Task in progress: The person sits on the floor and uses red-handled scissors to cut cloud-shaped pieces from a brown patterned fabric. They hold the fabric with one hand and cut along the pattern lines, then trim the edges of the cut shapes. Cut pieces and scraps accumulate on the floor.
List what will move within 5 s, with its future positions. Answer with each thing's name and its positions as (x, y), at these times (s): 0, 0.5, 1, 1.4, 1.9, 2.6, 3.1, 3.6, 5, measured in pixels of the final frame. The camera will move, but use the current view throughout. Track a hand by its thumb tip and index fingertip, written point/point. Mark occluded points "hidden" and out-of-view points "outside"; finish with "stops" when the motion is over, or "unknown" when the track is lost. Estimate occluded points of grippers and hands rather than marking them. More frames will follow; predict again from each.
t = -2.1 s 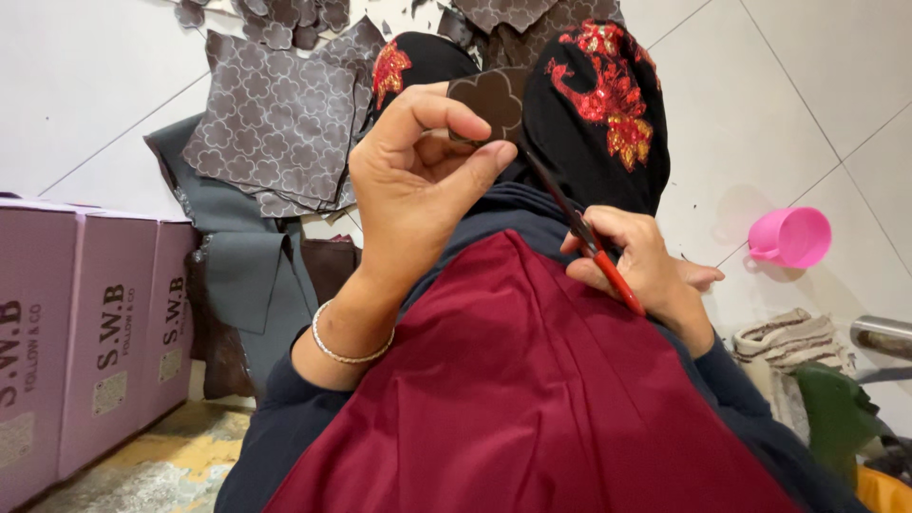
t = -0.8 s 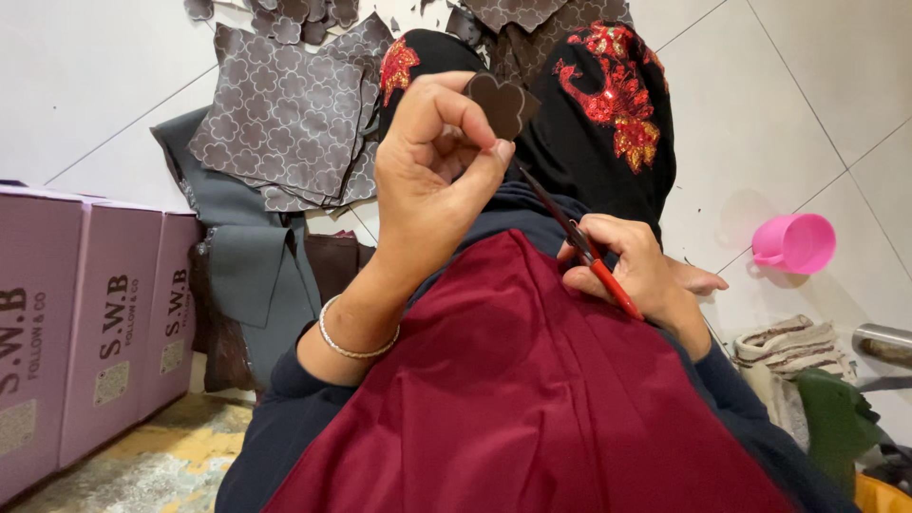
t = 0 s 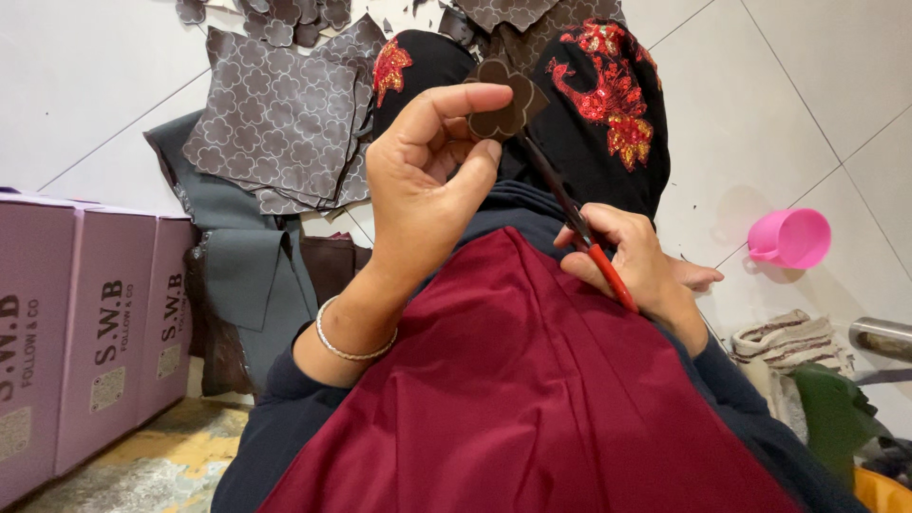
small brown cloud-shaped fabric piece: (502, 101) (516, 115) (516, 115) (517, 118) (520, 121) (517, 121) (516, 123) (509, 110) hidden
left hand: (495, 144)/(498, 95) (505, 158)/(514, 113) (504, 159)/(517, 108) (502, 161)/(521, 104) (504, 162)/(523, 112) (502, 163)/(524, 105) (496, 160)/(524, 106) (494, 144)/(507, 82) outside
right hand: (564, 263)/(569, 244) (562, 266)/(571, 246) (561, 271)/(575, 254) (560, 276)/(595, 264) (563, 278)/(607, 267) (569, 274)/(590, 260) (571, 267)/(585, 260) (571, 265)/(598, 256) unknown

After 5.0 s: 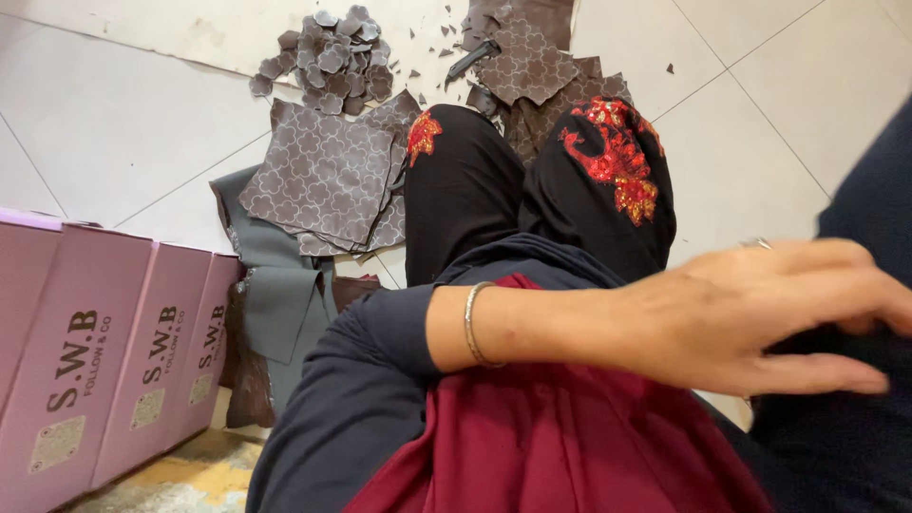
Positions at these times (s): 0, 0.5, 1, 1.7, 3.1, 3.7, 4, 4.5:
red-handled scissors: hidden hidden hidden (740, 193) (754, 179) (788, 170) (784, 176) (783, 175)
small brown cloud-shaped fabric piece: hidden hidden hidden (668, 241) (630, 212) (628, 222) stops
left hand: (849, 387)/(867, 338) (836, 415)/(868, 384) (614, 452)/(658, 451) (668, 240)/(679, 177) (642, 217)/(643, 204) (638, 213)/(639, 196) (640, 217)/(640, 199) (640, 216)/(651, 199)

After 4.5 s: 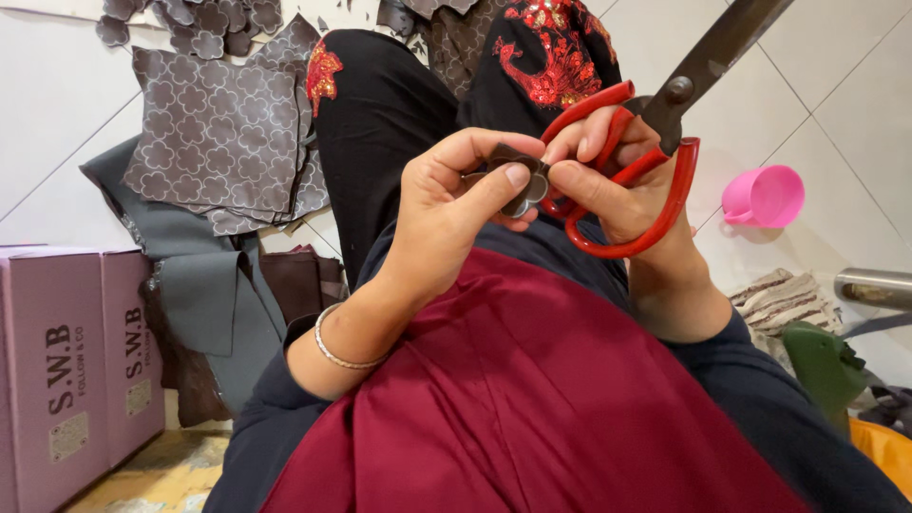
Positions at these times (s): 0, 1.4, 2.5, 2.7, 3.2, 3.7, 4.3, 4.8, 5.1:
red-handled scissors: (674, 97) (568, 223) (576, 234) (577, 232) (581, 236) (581, 239) (572, 233) stops
small brown cloud-shaped fabric piece: (514, 181) (456, 141) (460, 163) (456, 164) (450, 181) (455, 180) (460, 158) stops
left hand: (519, 168)/(532, 145) (464, 133)/(460, 97) (474, 164)/(476, 128) (472, 166)/(475, 128) (466, 181)/(475, 147) (471, 180)/(478, 141) (470, 158)/(469, 121) (472, 152)/(466, 115) (476, 148)/(468, 111)
right hand: (561, 173)/(589, 153) (557, 271)/(566, 240) (598, 288)/(577, 264) (599, 290)/(579, 261) (597, 300)/(585, 264) (612, 297)/(577, 269) (595, 276)/(557, 245) (587, 283)/(596, 261) (599, 279)/(573, 267)

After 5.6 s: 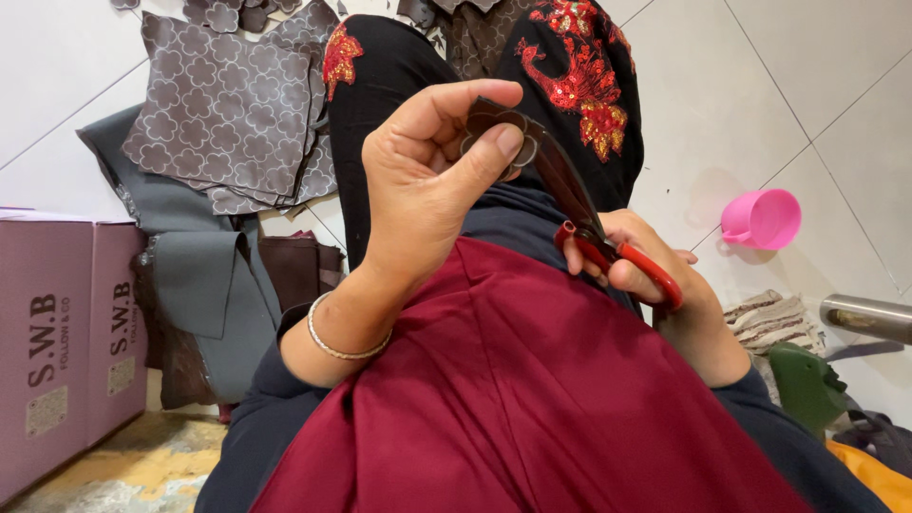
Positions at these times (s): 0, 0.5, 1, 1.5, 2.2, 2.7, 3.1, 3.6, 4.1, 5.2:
red-handled scissors: (590, 235) (589, 235) (589, 232) (655, 181) (652, 129) (545, 181) (545, 182) (542, 179) stops
small brown cloud-shaped fabric piece: (499, 137) (494, 140) (496, 140) (508, 149) (518, 147) (513, 133) (509, 139) (501, 138) stops
left hand: (510, 133)/(509, 91) (508, 138)/(506, 100) (511, 138)/(508, 106) (522, 153)/(535, 105) (524, 152)/(531, 114) (519, 142)/(497, 89) (520, 148)/(500, 100) (515, 144)/(496, 102) stops
right hand: (631, 278)/(582, 272) (626, 280)/(596, 271) (631, 260)/(606, 269) (585, 228)/(597, 205) (581, 189)/(575, 149) (564, 257)/(511, 187) (572, 258)/(515, 201) (589, 245)/(525, 217) stops

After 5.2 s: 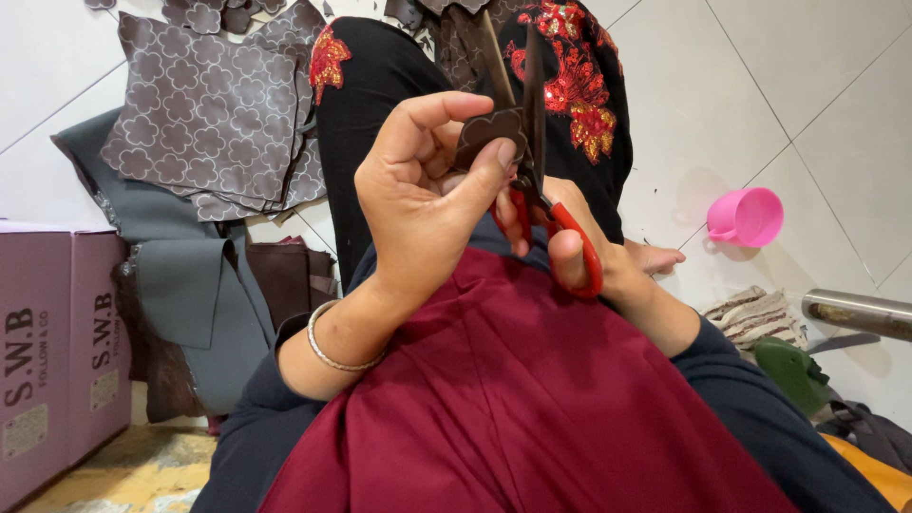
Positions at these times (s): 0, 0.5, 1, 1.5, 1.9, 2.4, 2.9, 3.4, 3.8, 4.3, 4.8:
red-handled scissors: (529, 180) (534, 183) (553, 191) (561, 193) (592, 148) (608, 126) (624, 103) (592, 80) (559, 112) (554, 106) (552, 106)
small brown cloud-shaped fabric piece: (490, 138) (486, 141) (486, 143) (483, 140) (481, 132) (523, 165) (533, 138) (414, 55) (290, 68) (252, 78) (257, 90)
left hand: (500, 148)/(480, 105) (501, 150)/(479, 111) (501, 153)/(483, 102) (496, 149)/(457, 113) (489, 149)/(464, 99) (519, 168)/(519, 133) (509, 142)/(514, 126) (404, 78)/(396, 49) (294, 76)/(273, 61) (239, 74)/(232, 58) (245, 75)/(238, 62)
right hand: (583, 240)/(512, 217) (594, 244)/(530, 228) (612, 247)/(559, 230) (617, 243)/(572, 227) (605, 207)/(548, 182) (551, 172)/(547, 173) (561, 142)/(560, 162) (556, 116)/(546, 138) (538, 126)/(532, 148) stops

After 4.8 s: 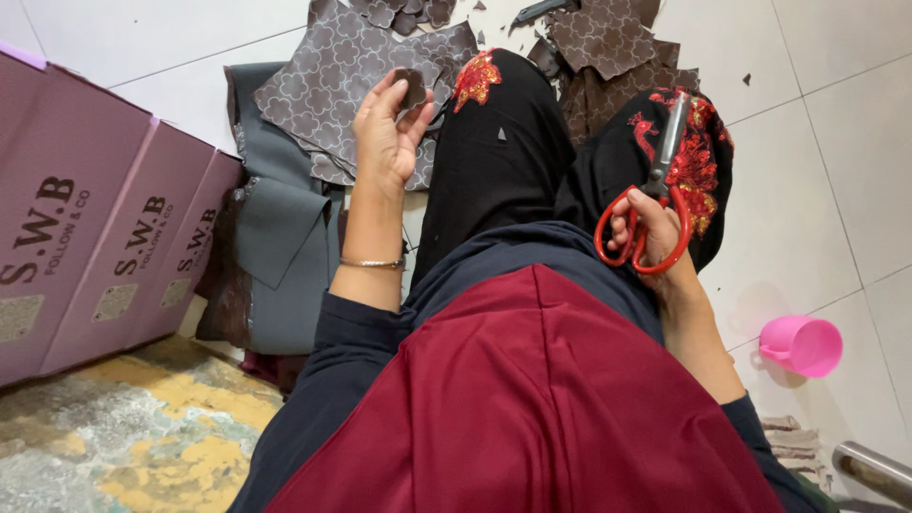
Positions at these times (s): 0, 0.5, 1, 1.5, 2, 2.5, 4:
red-handled scissors: (657, 182) (625, 223) (634, 229) (635, 230) (634, 232) (636, 229) (472, 179)
small brown cloud-shaped fabric piece: (408, 88) (555, 128) (608, 165) (611, 168) (608, 170) (605, 161) hidden
left hand: (405, 73)/(400, 61) (565, 137)/(562, 106) (620, 171)/(615, 140) (626, 174)/(621, 143) (621, 176)/(616, 146) (622, 169)/(618, 143) outside
right hand: (638, 193)/(621, 210) (646, 262)/(592, 241) (659, 287)/(590, 251) (662, 284)/(595, 257) (667, 280)/(600, 265) (669, 269)/(609, 267) (442, 256)/(458, 220)

